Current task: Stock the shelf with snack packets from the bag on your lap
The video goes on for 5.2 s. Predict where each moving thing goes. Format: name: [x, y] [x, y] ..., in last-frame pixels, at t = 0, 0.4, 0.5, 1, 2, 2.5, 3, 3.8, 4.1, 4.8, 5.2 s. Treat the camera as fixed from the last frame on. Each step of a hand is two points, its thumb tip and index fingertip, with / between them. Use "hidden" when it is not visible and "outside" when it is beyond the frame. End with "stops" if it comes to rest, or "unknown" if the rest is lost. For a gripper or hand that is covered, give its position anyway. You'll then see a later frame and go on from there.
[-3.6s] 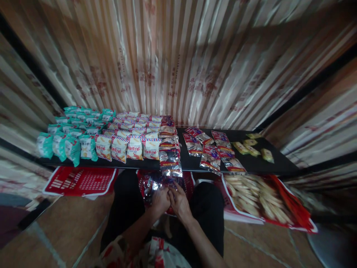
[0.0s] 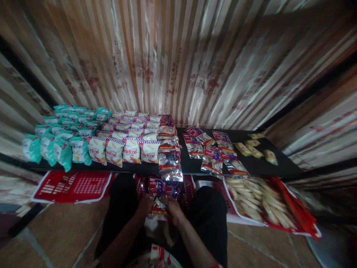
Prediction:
red and purple foil snack packet: [157, 199] [154, 208] [154, 210] [156, 201] [178, 177] [180, 171] [180, 160] [175, 138] [173, 135] [170, 133] [170, 133]
right hand: [161, 197]/[162, 198] [159, 203]/[158, 203] [159, 204]/[158, 204] [165, 199]/[160, 197] [188, 175]/[184, 176] [188, 163]/[183, 167] [188, 156]/[185, 160] [180, 134]/[178, 138] [178, 131]/[176, 135] [176, 128]/[176, 124] [164, 128]/[162, 127]

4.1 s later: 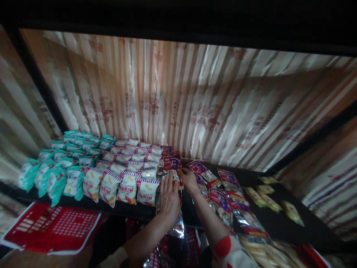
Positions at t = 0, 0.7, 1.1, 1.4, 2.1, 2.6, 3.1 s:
red and purple foil snack packet: [173, 173] [169, 169] stops
left hand: [175, 193]/[177, 180] [171, 184]/[173, 175] [172, 184]/[174, 177] [173, 185]/[174, 177] [179, 190]/[176, 179] stops
right hand: [178, 168]/[176, 172] [176, 165]/[177, 159] [164, 163]/[162, 161] [161, 164]/[162, 159] [159, 167]/[162, 159] [160, 166]/[162, 158] [170, 162]/[169, 159]

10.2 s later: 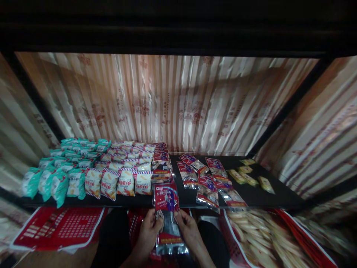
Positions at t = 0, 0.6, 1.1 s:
red and purple foil snack packet: [168, 219] [171, 184] [164, 171]
left hand: [165, 217]/[162, 213] [166, 210]/[164, 191] [167, 203]/[166, 185]
right hand: [175, 212]/[173, 221] [175, 182]/[177, 191] [167, 171]/[167, 177]

